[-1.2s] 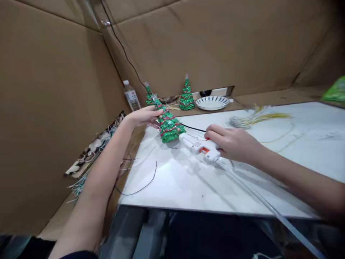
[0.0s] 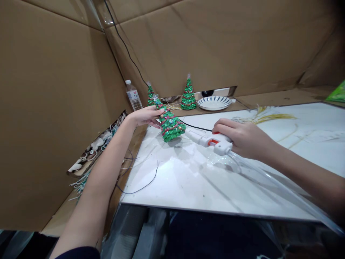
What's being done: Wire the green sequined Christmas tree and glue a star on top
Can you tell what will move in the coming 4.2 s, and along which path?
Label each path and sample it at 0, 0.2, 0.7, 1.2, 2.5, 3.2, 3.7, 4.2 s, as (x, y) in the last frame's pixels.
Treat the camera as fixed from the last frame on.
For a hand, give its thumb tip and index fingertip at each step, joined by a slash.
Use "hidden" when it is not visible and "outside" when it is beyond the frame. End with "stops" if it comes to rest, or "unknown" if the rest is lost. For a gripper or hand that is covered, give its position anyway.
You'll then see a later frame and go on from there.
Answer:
white hot glue gun: (213, 141) (215, 129) (223, 130) stops
right hand: (220, 137)/(215, 136) (225, 131)/(220, 125) (233, 129)/(230, 124) (237, 131)/(228, 125) (182, 139)/(180, 141) stops

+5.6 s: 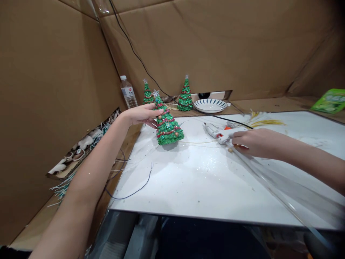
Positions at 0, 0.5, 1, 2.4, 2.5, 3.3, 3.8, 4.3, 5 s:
wooden-handled awl: hidden (249, 145) (203, 119) (196, 124) (196, 124) (196, 125) (196, 125) (196, 126) (197, 129)
left hand: (164, 114)/(166, 109) (163, 116)/(166, 111) (166, 114)/(167, 110) (166, 114)/(167, 111) (166, 115)/(168, 111) (165, 116)/(169, 111) (165, 116)/(168, 112) (166, 116)/(170, 110) (167, 122)/(175, 110)

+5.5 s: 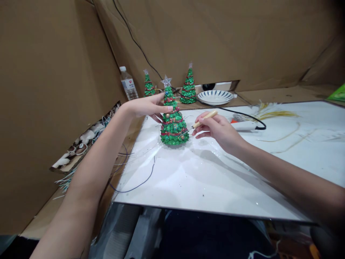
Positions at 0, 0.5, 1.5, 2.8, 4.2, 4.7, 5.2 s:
white hot glue gun: (236, 124) (236, 124) (236, 124) (236, 124) (236, 124) (236, 124) (224, 126)
wooden-handled awl: (202, 121) (203, 122) (202, 121) (203, 121) (229, 148) (229, 157) (229, 157)
right hand: (199, 120)/(198, 122) (199, 120)/(198, 122) (199, 121)/(199, 122) (200, 120)/(199, 121) (228, 147)/(219, 146) (236, 150)/(227, 153) (240, 128)/(225, 124)

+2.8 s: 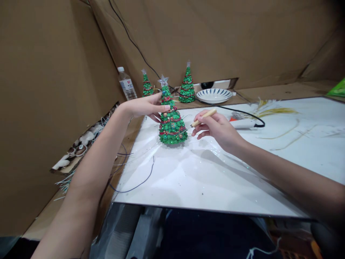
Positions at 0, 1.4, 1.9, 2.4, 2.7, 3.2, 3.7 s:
white hot glue gun: (234, 123) (234, 123) (234, 123) (222, 124) (221, 122) (232, 115) (217, 142)
wooden-handled awl: (201, 120) (227, 146) (227, 156) stops
right hand: (197, 119)/(197, 120) (226, 145)/(217, 144) (234, 148)/(225, 151) (239, 126)/(224, 122) (235, 121)/(227, 119) (236, 113)/(229, 112) (219, 138)/(211, 135)

